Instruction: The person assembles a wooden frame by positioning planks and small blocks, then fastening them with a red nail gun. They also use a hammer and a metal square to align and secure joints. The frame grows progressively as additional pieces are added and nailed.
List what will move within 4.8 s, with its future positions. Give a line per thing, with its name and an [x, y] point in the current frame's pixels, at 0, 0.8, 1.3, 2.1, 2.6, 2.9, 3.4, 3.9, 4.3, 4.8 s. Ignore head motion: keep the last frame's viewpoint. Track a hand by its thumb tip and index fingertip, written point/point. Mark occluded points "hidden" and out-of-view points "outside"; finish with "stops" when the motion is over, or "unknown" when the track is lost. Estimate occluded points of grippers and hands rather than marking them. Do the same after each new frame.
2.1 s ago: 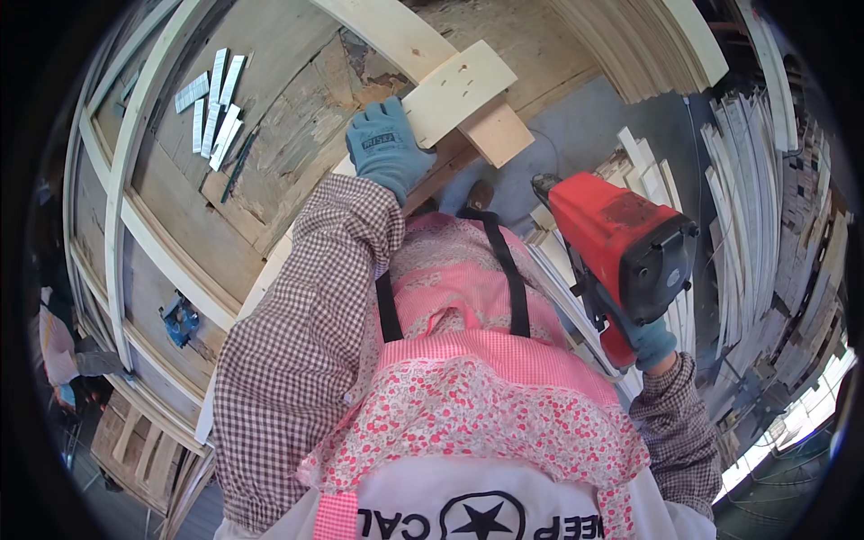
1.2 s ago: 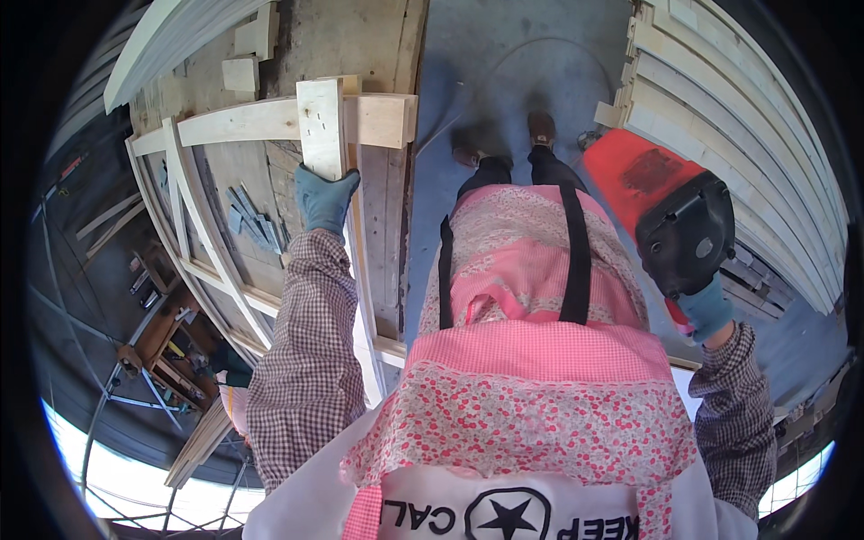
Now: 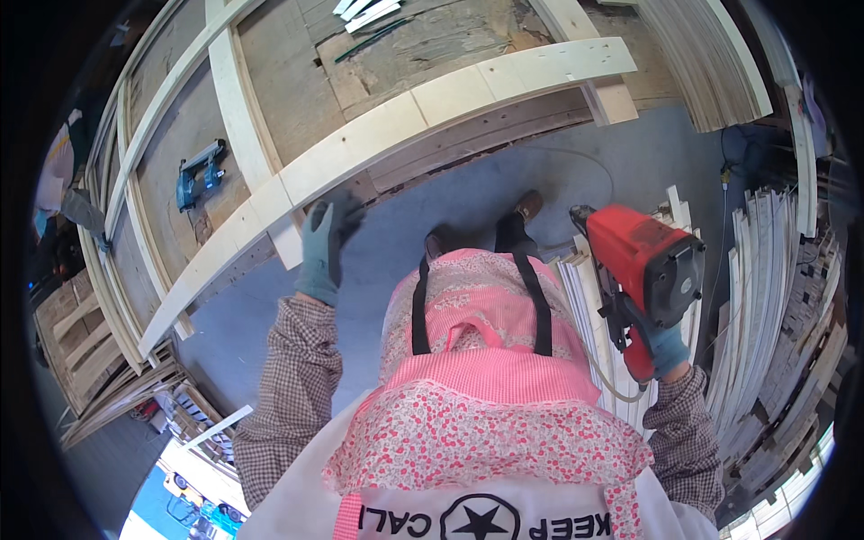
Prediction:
red nail gun: [637, 277] [639, 144] [590, 84] [595, 66] [544, 60] [542, 64] [528, 97] [515, 92] [435, 123] [393, 129]
long wooden plank with pencil marks: [223, 246] [208, 244] [204, 250] [207, 251] [203, 258] [202, 263] [209, 265] [212, 266] [212, 269] [216, 263]
left hand: [337, 196]/[346, 191] [407, 121]/[415, 126] [417, 118]/[422, 130] [420, 118]/[420, 129] [422, 115]/[424, 131] [423, 115]/[424, 131] [331, 168]/[346, 165] [337, 165]/[350, 165] [303, 195]/[318, 194] [304, 194]/[315, 192]
right hand: [623, 305]/[628, 276] [647, 184]/[642, 199] [585, 103]/[596, 123] [592, 77]/[595, 90] [539, 76]/[546, 86] [539, 83]/[551, 96] [533, 114]/[545, 132] [518, 112]/[531, 123] [436, 142]/[455, 164] [391, 148]/[404, 157]

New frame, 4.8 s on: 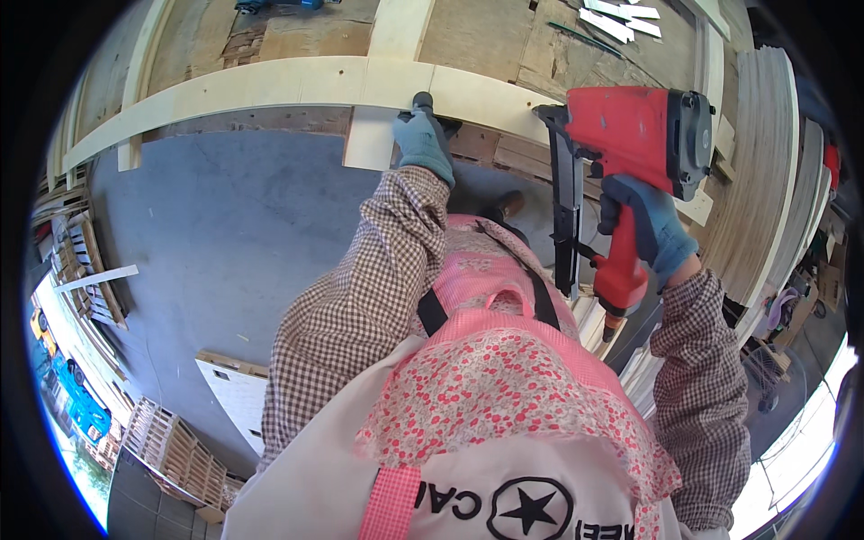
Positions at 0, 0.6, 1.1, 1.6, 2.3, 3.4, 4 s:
red nail gun: [624, 169] [620, 188] [610, 191] [520, 233] [418, 198] [112, 85] [165, 56]
left hand: [422, 94]/[423, 98] [417, 92]/[421, 96] [419, 107]/[424, 113] [298, 163]/[302, 153] [220, 256]/[222, 247] [172, 316]/[179, 311] [147, 268]/[153, 266]
right hand: [610, 177]/[606, 190] [604, 203]/[603, 218] [596, 210]/[593, 203] [492, 287]/[507, 250] [389, 238]/[412, 184] [122, 98]/[134, 69] [163, 68]/[169, 53]

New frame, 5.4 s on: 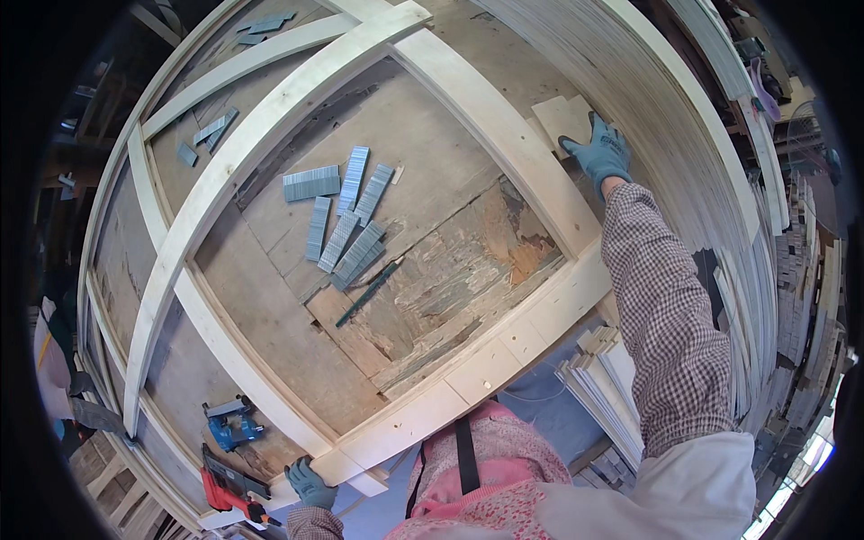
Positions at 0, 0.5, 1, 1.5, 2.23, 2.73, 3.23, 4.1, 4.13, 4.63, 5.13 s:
notched wooden block: [564, 124] [582, 109] outside outside outside outside [199, 521] stops
left hand: [335, 482]/[306, 459] [340, 475]/[308, 451] outside outside outside outside/[213, 538] [201, 523]/[203, 515] [210, 523]/[208, 514] stops
right hand: [565, 143]/[596, 119] [583, 127]/[601, 110] outside outside [228, 537]/[213, 528] [224, 521]/[202, 507] [219, 520]/[203, 509] stops

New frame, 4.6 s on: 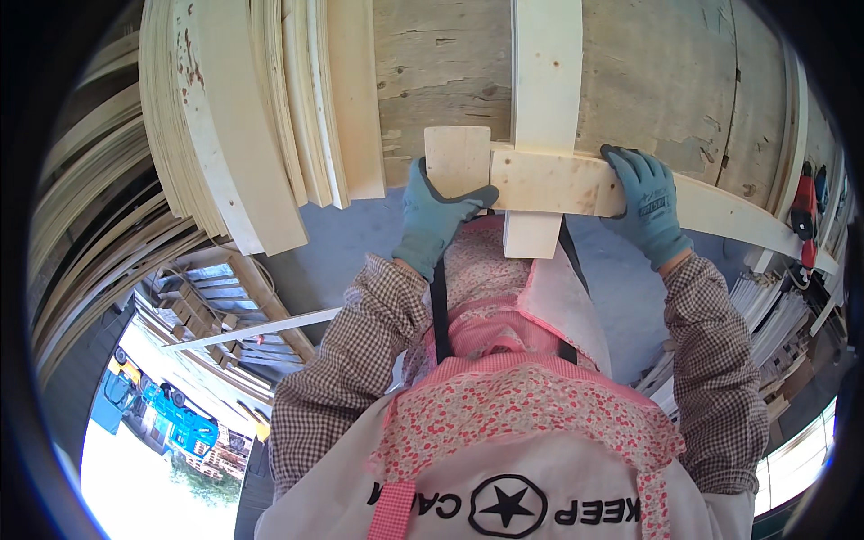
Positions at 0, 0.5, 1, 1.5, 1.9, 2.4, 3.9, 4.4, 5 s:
red nail gun: [806, 212] [806, 212] [806, 212] [806, 212] [806, 212] [806, 212] [806, 212] [793, 199] [819, 223]
notched wooden block: [456, 162] [457, 160] [455, 162] [454, 160] [456, 157] [408, 93] [385, 46] stops
left hand: [490, 195]/[445, 162] [491, 191]/[450, 159] [492, 190]/[447, 158] [489, 183]/[447, 157] [492, 181]/[449, 154] [421, 105]/[363, 91] [428, 127]/[442, 139] [408, 148]/[414, 157] [443, 127]/[441, 136]
right hand: [613, 198]/[608, 150] [613, 196]/[607, 149] [611, 198]/[606, 149] [602, 197]/[602, 142] [577, 195]/[575, 142] [577, 194]/[572, 139] [657, 183]/[687, 130] [799, 225]/[807, 210] [814, 247]/[816, 240]

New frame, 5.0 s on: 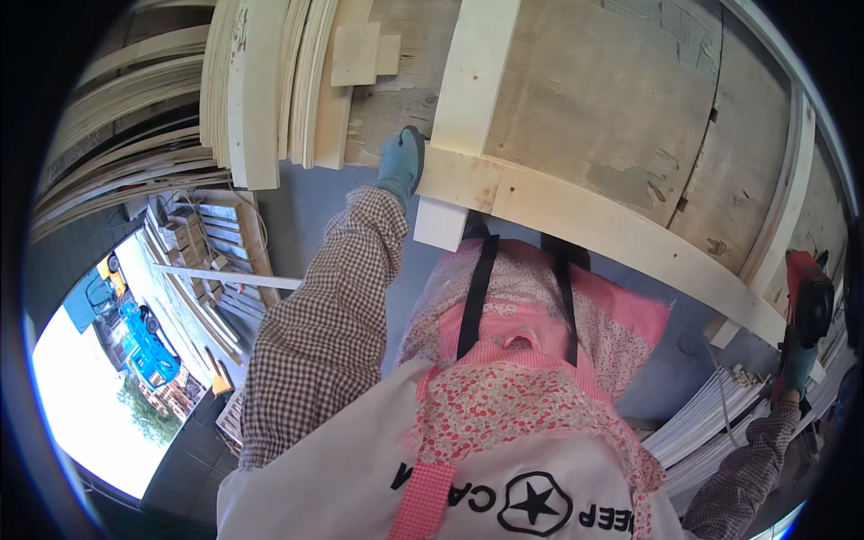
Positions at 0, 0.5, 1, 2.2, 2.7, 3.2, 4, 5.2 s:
red nail gun: [806, 308] [565, 351] [532, 341] [523, 281] [463, 270] [555, 384] [621, 423] [710, 425]
left hand: [407, 129]/[411, 139] [422, 132]/[425, 137] [423, 133]/[422, 135] [432, 131]/[436, 137] [430, 132]/[434, 135] [408, 106]/[414, 115] [692, 318]/[679, 294] [730, 336]/[751, 319]
right hand: [794, 331]/[799, 326] [549, 392]/[559, 355] [519, 380]/[540, 346] [498, 320]/[515, 281] [450, 314]/[476, 270] [533, 410]/[570, 386] [604, 432]/[610, 431] [702, 429]/[704, 429]

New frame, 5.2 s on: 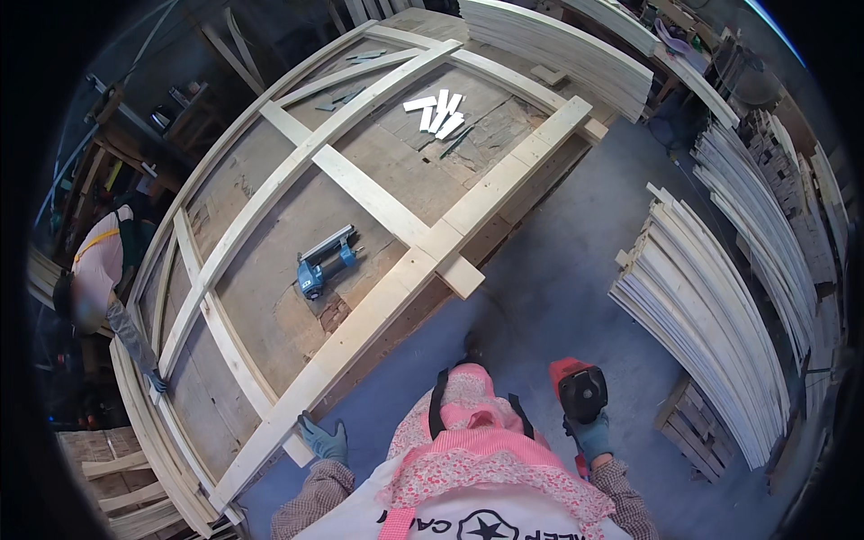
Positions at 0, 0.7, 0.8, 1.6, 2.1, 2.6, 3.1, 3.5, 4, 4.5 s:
red nail gun: [578, 396] [649, 226] [653, 194] [561, 91] [567, 88] [564, 75] [517, 38] [487, 36] [492, 38] [477, 20]
long pale wooden plank: [250, 216] [250, 216] [250, 216] [249, 219] [263, 214] [248, 214] [241, 240] [242, 248] [240, 249] [252, 218]
left hand: [341, 424]/[303, 412] [465, 206]/[443, 176] [463, 185]/[445, 156] [423, 78]/[403, 61] [426, 83]/[409, 76] [430, 81]/[412, 74] stops
right hand: [565, 419]/[579, 407] [649, 245]/[650, 227] [657, 214]/[653, 199] [569, 93]/[567, 95] [570, 86]/[563, 90] [563, 73]/[561, 79] [514, 41]/[517, 46] [496, 32]/[499, 37] [489, 41]/[491, 46] [479, 20]/[480, 24]

